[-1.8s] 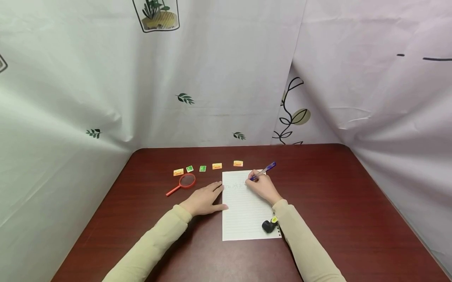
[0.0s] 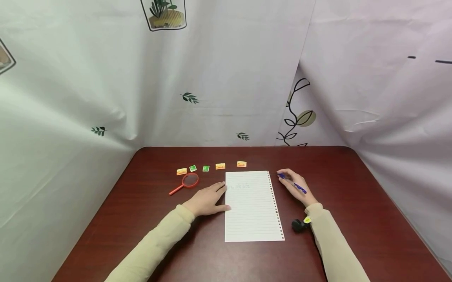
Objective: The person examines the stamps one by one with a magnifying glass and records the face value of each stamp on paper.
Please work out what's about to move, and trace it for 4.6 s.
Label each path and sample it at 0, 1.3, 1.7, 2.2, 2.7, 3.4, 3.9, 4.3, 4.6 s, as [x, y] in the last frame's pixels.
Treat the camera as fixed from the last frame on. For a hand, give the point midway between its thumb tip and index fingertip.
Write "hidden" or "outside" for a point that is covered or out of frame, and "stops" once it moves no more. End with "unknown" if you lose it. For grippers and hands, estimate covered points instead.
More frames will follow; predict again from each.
blue ballpoint pen: [292, 183] [289, 194] stops
red magnifying glass: [186, 183] [186, 183] [186, 183] [186, 183] [186, 183] [186, 183] [187, 183] [192, 179] [195, 174]
right hand: [277, 176] [282, 180] [282, 180] [284, 177] [290, 170] [290, 168] [284, 168] [265, 164] [248, 165]

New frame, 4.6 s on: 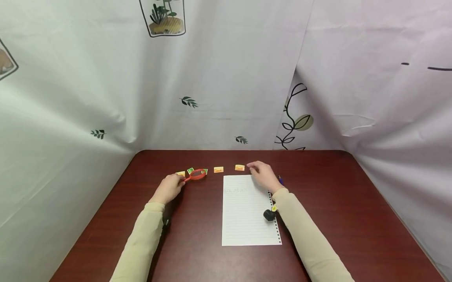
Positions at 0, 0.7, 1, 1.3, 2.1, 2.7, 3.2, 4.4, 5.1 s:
red magnifying glass: [194, 177] [211, 163] [214, 163] [216, 167] [216, 169] [216, 169] [217, 169] [190, 175] [187, 185]
left hand: [181, 183] [199, 170] [202, 170] [203, 174] [204, 175] [204, 176] [204, 176] [176, 183] [174, 193]
right hand: [246, 168] [222, 175] [219, 175] [220, 176] [220, 176] [220, 176] [220, 176] [241, 171] [277, 174]

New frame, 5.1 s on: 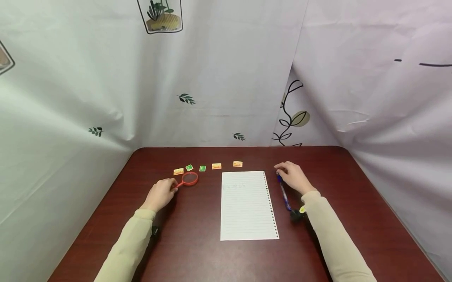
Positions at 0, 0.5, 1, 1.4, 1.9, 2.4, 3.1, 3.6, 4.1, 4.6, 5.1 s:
blue ballpoint pen: [284, 192] [284, 192] [284, 192] [284, 192] [272, 189] [268, 184] [264, 182] [261, 162] [271, 157] [275, 170] [271, 172]
left hand: [172, 189] [172, 193] [172, 194] [176, 186] [207, 189] [221, 203] stops
right hand: [274, 170] [279, 177] [278, 180] [278, 180] [277, 181] [277, 182] [276, 182] [270, 174] [262, 172] [259, 176] [257, 180]

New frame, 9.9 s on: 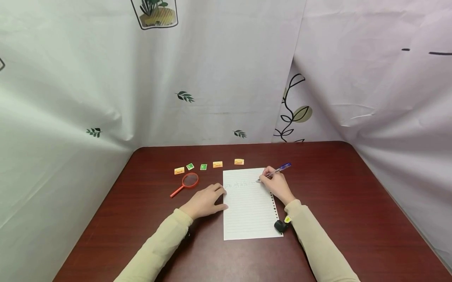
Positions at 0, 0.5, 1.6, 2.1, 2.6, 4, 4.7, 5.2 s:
blue ballpoint pen: [275, 172] [274, 172] [276, 172] [282, 172] [290, 176] [292, 189] [289, 192] [288, 192]
right hand: [260, 178] [260, 179] [261, 176] [265, 173] [274, 174] [289, 182] stops

